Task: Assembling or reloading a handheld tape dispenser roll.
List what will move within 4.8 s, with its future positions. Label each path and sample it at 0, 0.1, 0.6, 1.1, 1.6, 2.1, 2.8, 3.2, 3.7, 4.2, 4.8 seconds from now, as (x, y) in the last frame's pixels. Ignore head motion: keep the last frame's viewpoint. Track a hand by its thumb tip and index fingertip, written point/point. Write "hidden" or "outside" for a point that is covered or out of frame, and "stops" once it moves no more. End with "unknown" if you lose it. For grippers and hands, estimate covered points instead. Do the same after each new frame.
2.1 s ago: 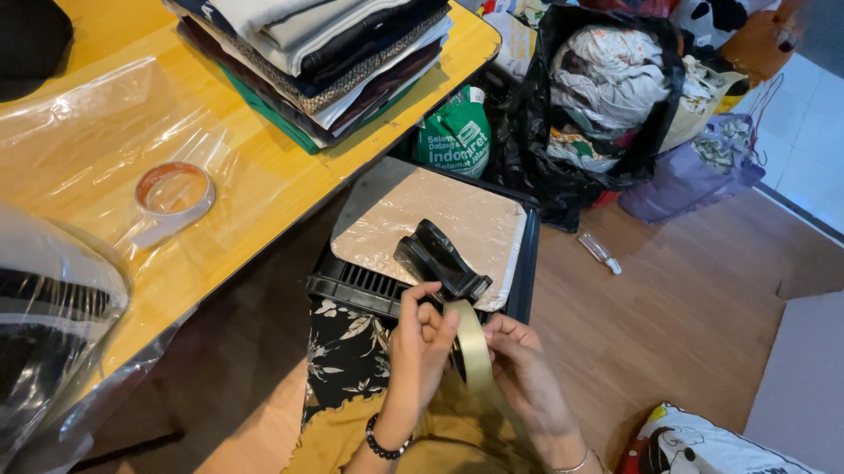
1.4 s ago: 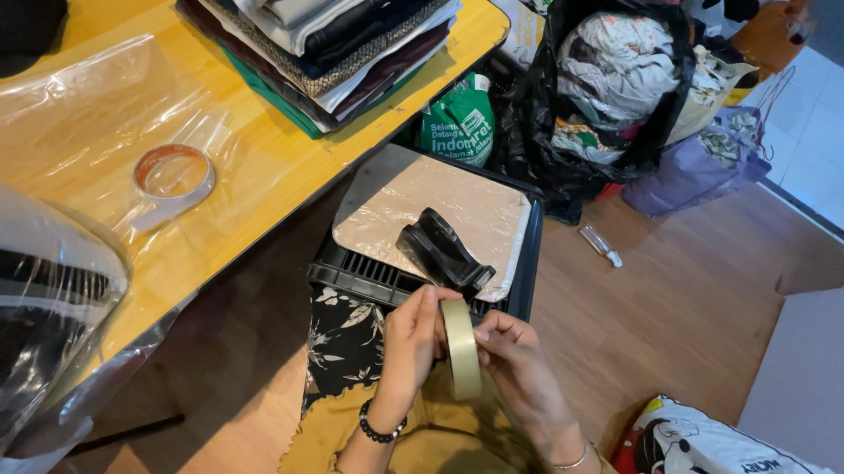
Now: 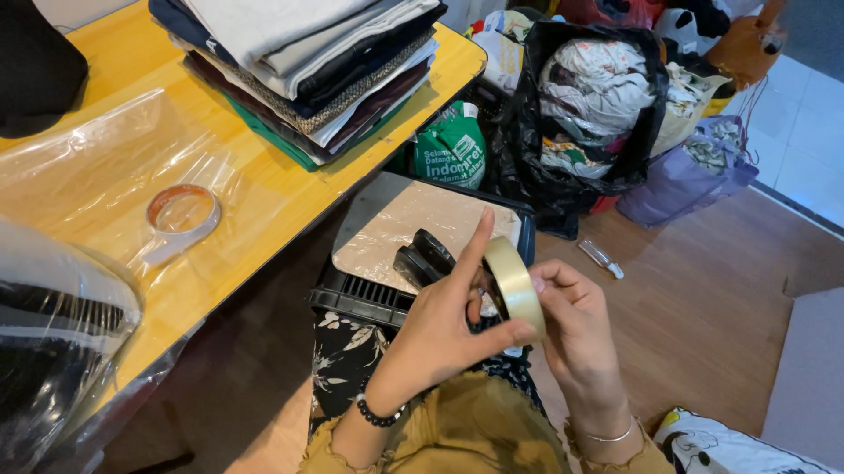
clear tape roll: (512, 290) (514, 280) (513, 294) (530, 293) (519, 287) (448, 236) (439, 251) (433, 248) (432, 251) (431, 256) (425, 251)
tape strip with orange tab: hidden hidden (509, 253) (536, 288) (523, 273) (466, 226) (441, 239) (433, 235) (430, 239) (428, 244) (422, 242)
left hand: (520, 314)/(479, 211) (531, 344)/(479, 212) (532, 343)/(489, 228) (537, 360)/(508, 241) (527, 335)/(497, 237) (461, 260)/(451, 228) (454, 273)/(412, 242) (448, 269)/(402, 238) (445, 270)/(403, 238) (442, 274)/(419, 260) (438, 277)/(422, 259)
right hand: (535, 282)/(526, 284) (539, 279)/(529, 274) (538, 295)/(538, 288) (550, 300)/(552, 293) (541, 289)/(541, 282) (467, 235)/(462, 224) (454, 241)/(447, 237) (449, 242)/(441, 239) (446, 243)/(440, 240) (449, 248)/(440, 244) (433, 252)/(437, 249)

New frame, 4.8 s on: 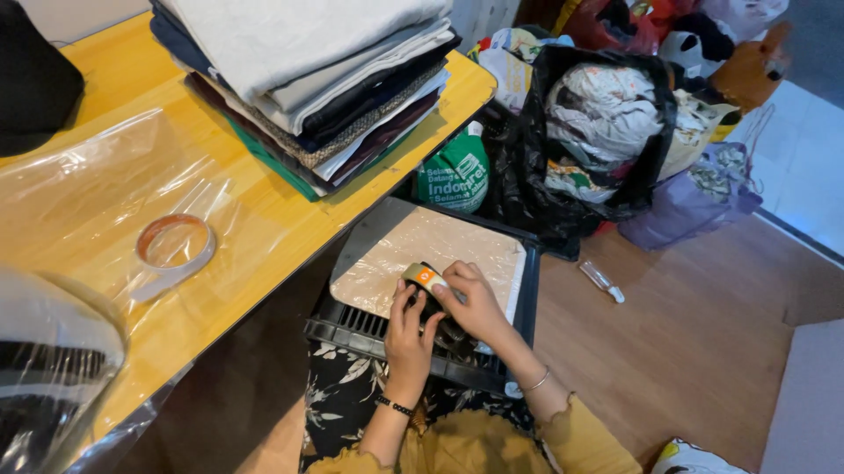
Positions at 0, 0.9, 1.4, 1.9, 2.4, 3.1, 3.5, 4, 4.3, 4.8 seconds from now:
tape strip with orange tab: (425, 276) (424, 278) (421, 281) (437, 266) (435, 265) (441, 272) stops
right hand: (435, 287)/(440, 284) (434, 291)/(439, 282) (427, 296)/(439, 291) (462, 287)/(448, 284) (445, 299)/(443, 288) (512, 289)/(503, 299) (476, 295)/(471, 294) (450, 296)/(445, 285) (451, 291)/(448, 292) (452, 297)/(449, 296)

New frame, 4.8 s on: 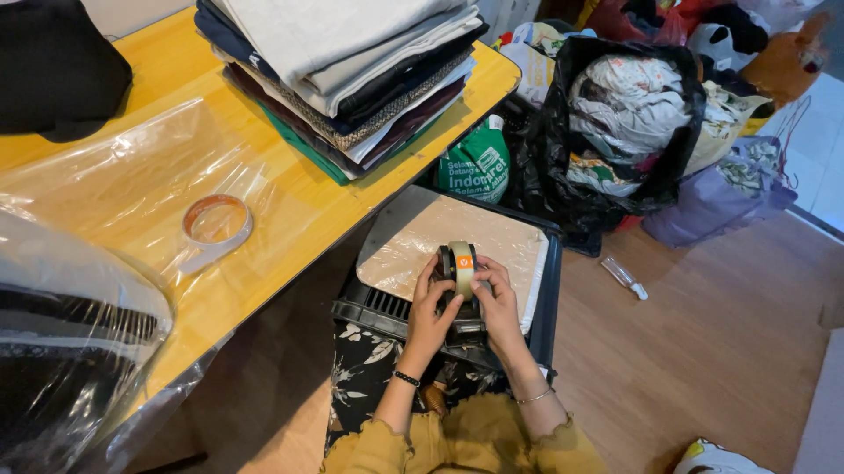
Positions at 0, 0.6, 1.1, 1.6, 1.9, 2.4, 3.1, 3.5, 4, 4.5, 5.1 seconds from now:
tape strip with orange tab: (464, 262) (463, 258) (465, 261) (465, 262) (465, 262) (461, 260) (465, 262) (464, 262) (463, 277) (463, 293) (464, 304)
left hand: (460, 297)/(455, 287) (460, 295)/(454, 287) (460, 296)/(454, 288) (461, 296)/(456, 288) (461, 297)/(456, 289) (461, 297)/(456, 290) (460, 299)/(455, 291) (464, 301)/(455, 293) (465, 314)/(442, 284) (479, 339)/(435, 288) (473, 339)/(444, 289)
right hand: (473, 283)/(470, 282) (473, 276)/(471, 280) (477, 277)/(470, 278) (475, 281)/(475, 271) (477, 277)/(475, 273) (472, 265)/(469, 261) (471, 281)/(465, 271) (472, 266)/(470, 266) (477, 259)/(476, 256) (469, 295)/(469, 294) (467, 311)/(468, 311)

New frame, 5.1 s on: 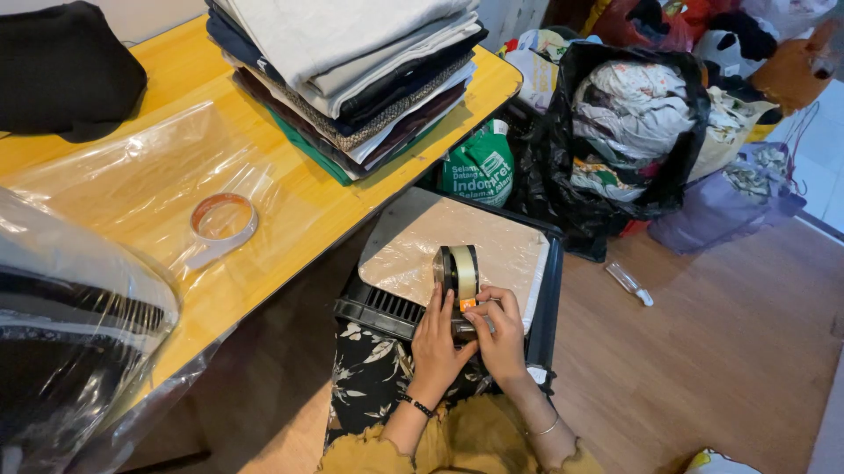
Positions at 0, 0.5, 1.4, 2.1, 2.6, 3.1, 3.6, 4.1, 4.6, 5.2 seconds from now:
tape strip with orange tab: (467, 304) (467, 302) (458, 298) (458, 305) (469, 311) (467, 326) (473, 345) hidden hidden (446, 345)
left hand: (476, 340)/(448, 290) (457, 321)/(437, 283) (445, 271)/(447, 244) (447, 275)/(441, 246) (443, 336)/(468, 345) (449, 338)/(466, 347) (449, 336)/(468, 345) (480, 342)/(469, 351) (476, 340)/(464, 355) (441, 336)/(452, 334)
right hand: (469, 312)/(470, 311) (473, 308)/(474, 307) (463, 300)/(464, 303) (464, 307)/(466, 308) (472, 320)/(475, 322) (474, 338)/(474, 338) (477, 358)/(480, 355) (476, 362)/(481, 361) (471, 361)/(478, 360) (491, 382)/(492, 355)

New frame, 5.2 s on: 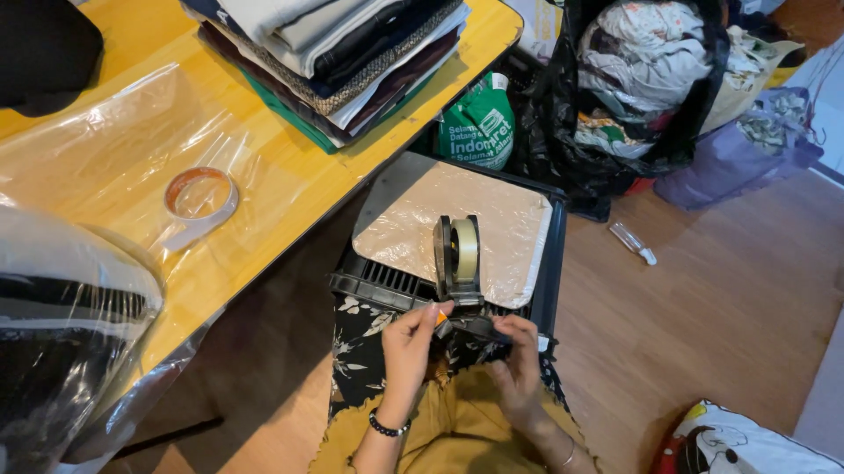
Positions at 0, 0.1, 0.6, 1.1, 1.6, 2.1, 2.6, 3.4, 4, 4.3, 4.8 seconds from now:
empty white and orange tape core: (200, 196) (200, 196) (200, 196) (200, 196) (207, 210) (445, 290) (437, 294) (449, 306) stops
tape strip with orange tab: (442, 317) (444, 321) (464, 331) (486, 327) (482, 328) (505, 336) (494, 339) (474, 342) stops
left hand: (437, 309)/(448, 306) (440, 314)/(450, 308) (440, 335)/(404, 298) (383, 316)/(384, 295) (242, 237)/(224, 227) (431, 292)/(438, 279) (450, 311)/(432, 273) (448, 315)/(447, 279) (460, 327)/(446, 280) stops
right hand: (489, 354)/(490, 327) (497, 348)/(491, 324) (473, 331)/(475, 335) (491, 330)/(498, 334) (488, 331)/(493, 336) (514, 339)/(517, 343) (505, 340)/(507, 345) (484, 341)/(489, 345) stops

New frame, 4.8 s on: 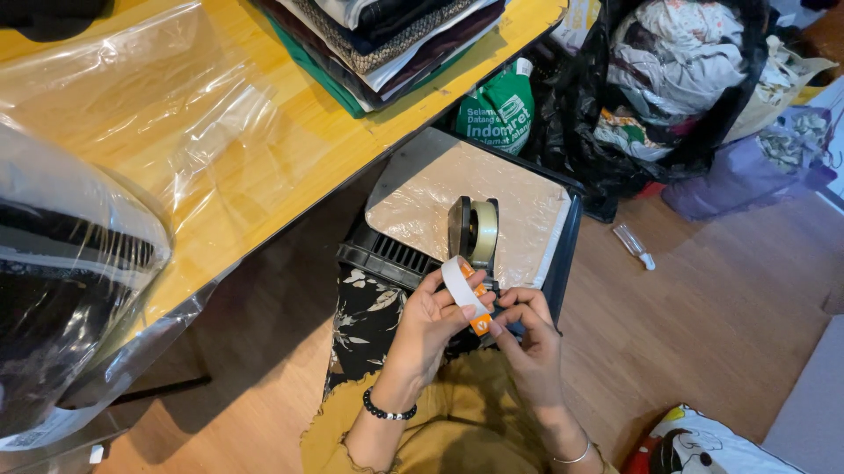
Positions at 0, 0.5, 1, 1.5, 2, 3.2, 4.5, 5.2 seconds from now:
left hand: (473, 307)/(462, 262) (476, 308)/(461, 262) (463, 290)/(453, 256) (451, 285)/(454, 260) (457, 286)/(462, 260) (459, 291)/(461, 264) (470, 301)/(459, 264) (468, 297)/(457, 269)
right hand: (491, 327)/(497, 329) (494, 324)/(498, 328) (491, 327)/(497, 329) (493, 329)/(499, 331) (496, 324)/(498, 331) (487, 313)/(486, 317) (484, 314)/(483, 318) (475, 319)/(478, 323)

